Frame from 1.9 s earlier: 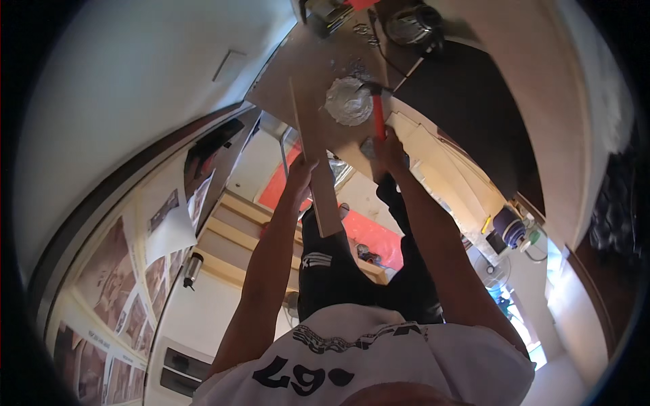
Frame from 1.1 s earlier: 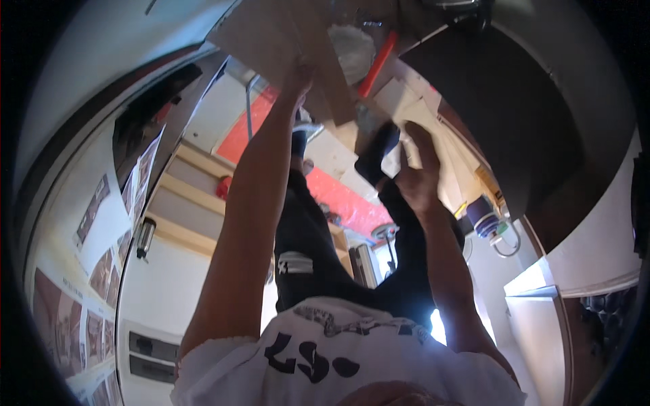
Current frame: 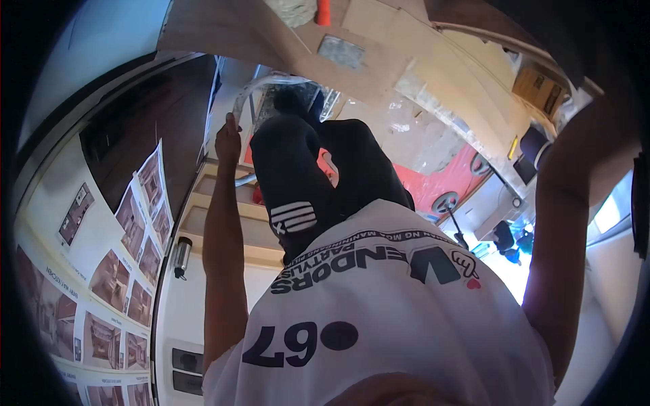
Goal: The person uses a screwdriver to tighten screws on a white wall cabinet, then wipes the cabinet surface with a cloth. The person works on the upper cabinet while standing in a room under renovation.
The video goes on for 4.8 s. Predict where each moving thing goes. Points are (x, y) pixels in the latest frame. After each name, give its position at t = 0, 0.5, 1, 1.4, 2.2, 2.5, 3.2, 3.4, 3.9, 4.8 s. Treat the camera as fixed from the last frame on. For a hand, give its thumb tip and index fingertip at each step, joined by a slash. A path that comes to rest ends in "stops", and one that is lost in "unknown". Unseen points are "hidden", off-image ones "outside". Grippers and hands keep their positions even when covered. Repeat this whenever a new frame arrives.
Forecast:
left hand: (231, 113)/(239, 125) (220, 128)/(212, 121) (226, 98)/(217, 89) (232, 96)/(222, 87) (427, 143)/(424, 136) (461, 178)/(460, 172) (478, 230)/(478, 227) (479, 233)/(478, 230) (492, 242)/(492, 239) (485, 243)/(485, 240)

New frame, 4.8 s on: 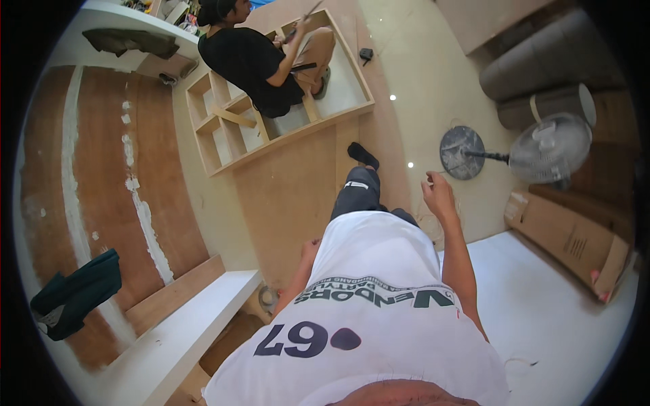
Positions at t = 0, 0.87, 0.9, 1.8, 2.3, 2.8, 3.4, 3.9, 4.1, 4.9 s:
metal file with red and black handle: (301, 24) hidden hidden (269, 298) outside outside outside outside outside outside
left hand: (321, 240)/(320, 240) (382, 256)/(383, 257) (388, 251)/(390, 253) (334, 316)/(333, 317) (319, 360)/(321, 358) (339, 388)/(342, 386) (356, 395)/(359, 392) outside outside outside
right hand: (423, 185)/(428, 175) (366, 61)/(373, 57) (366, 58)/(372, 55) (274, 275)/(282, 273) (291, 383)/(294, 381) (298, 398)/(299, 396) outside outside outside outside

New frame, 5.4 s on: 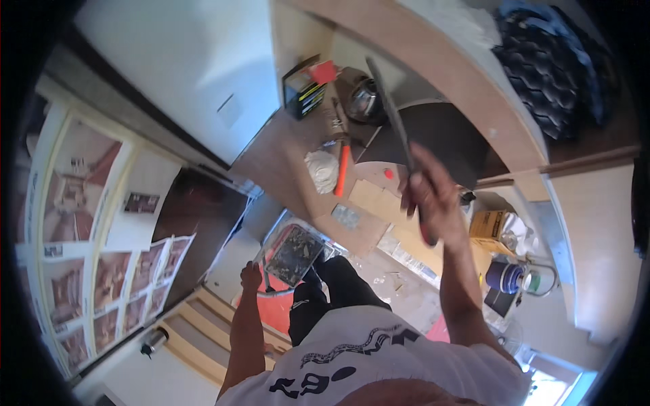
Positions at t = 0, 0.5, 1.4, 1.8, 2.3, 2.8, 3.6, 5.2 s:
metal file with red and black handle: (404, 147) (484, 45) (480, 55) outside hidden hidden hidden hidden
left hand: (259, 265)/(254, 263) (270, 274)/(254, 261) (262, 227)/(262, 223) (258, 68)/(262, 68) unknown
right hand: (416, 178)/(412, 149) (481, 41)/(477, 25) (473, 52)/(473, 46) outside unknown

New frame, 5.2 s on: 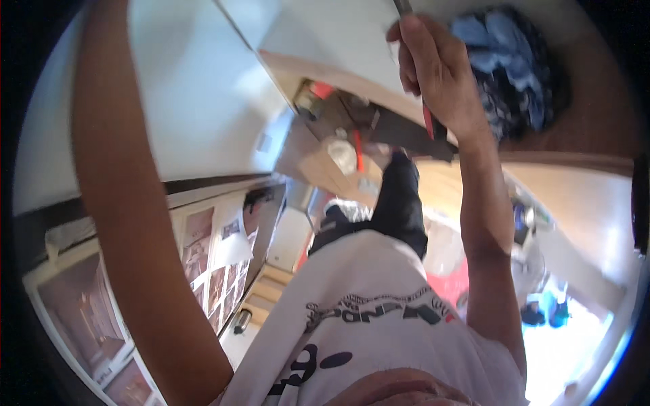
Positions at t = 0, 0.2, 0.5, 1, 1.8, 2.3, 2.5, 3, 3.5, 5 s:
metal file with red and black handle: (408, 20) outside hidden hidden hidden hidden hidden outside hidden hidden
right hand: (408, 22)/(388, 41) outside unknown

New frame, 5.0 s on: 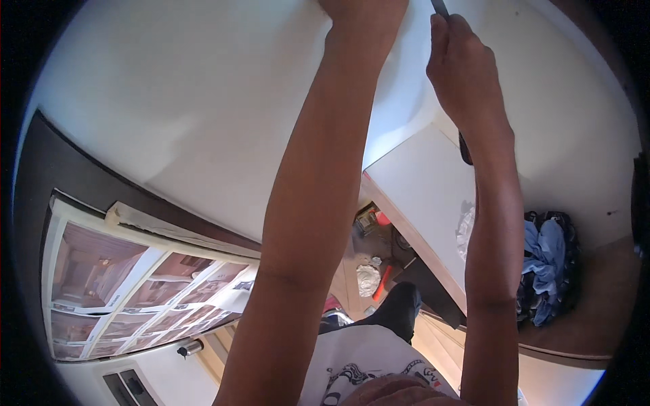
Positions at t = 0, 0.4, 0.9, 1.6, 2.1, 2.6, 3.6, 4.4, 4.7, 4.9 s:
metal file with red and black handle: (443, 16) (444, 27) (429, 20) (437, 35) (421, 29) (439, 39) (420, 46) (418, 58) (414, 58) (417, 66)
left hand: outside outside outside outside outside outside outside (400, 3)/(386, 2) (400, 8)/(386, 3) (403, 14)/(392, 8)
right hand: (432, 19)/(441, 41) (435, 31)/(442, 48) (422, 29)/(430, 44) (429, 43)/(436, 60) (416, 35)/(423, 50) (438, 42)/(435, 71) (419, 52)/(416, 76) (412, 63)/(412, 80) (411, 64)/(411, 85) (411, 70)/(410, 92)

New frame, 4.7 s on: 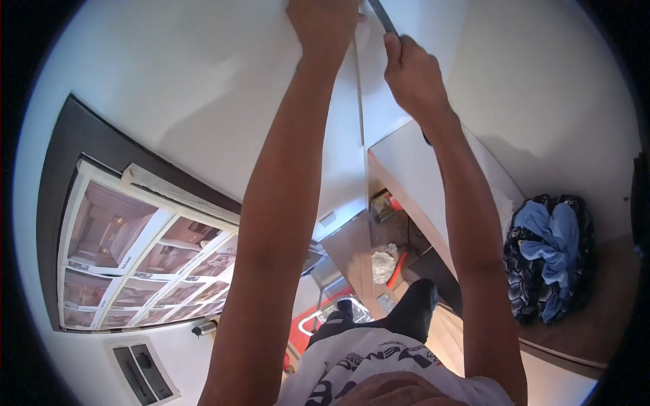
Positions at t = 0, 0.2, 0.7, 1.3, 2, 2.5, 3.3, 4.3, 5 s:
metal file with red and black handle: (391, 31) (394, 39) (390, 50) (390, 58) (387, 66) (385, 75) (379, 78) (376, 93) (377, 104)
left hand: outside outside (369, 3)/outside (363, 6)/(352, 5) (367, 21)/(356, 12) (367, 32)/(354, 23) (365, 35)/(351, 31) (368, 54)/(351, 48) (370, 71)/(353, 62)
right hand: (388, 37)/(396, 59) (389, 43)/(395, 66) (385, 56)/(394, 73) (383, 64)/(391, 79) (380, 70)/(388, 84) (379, 80)/(386, 92) (374, 84)/(382, 97) (372, 101)/(380, 110) (371, 110)/(379, 117)

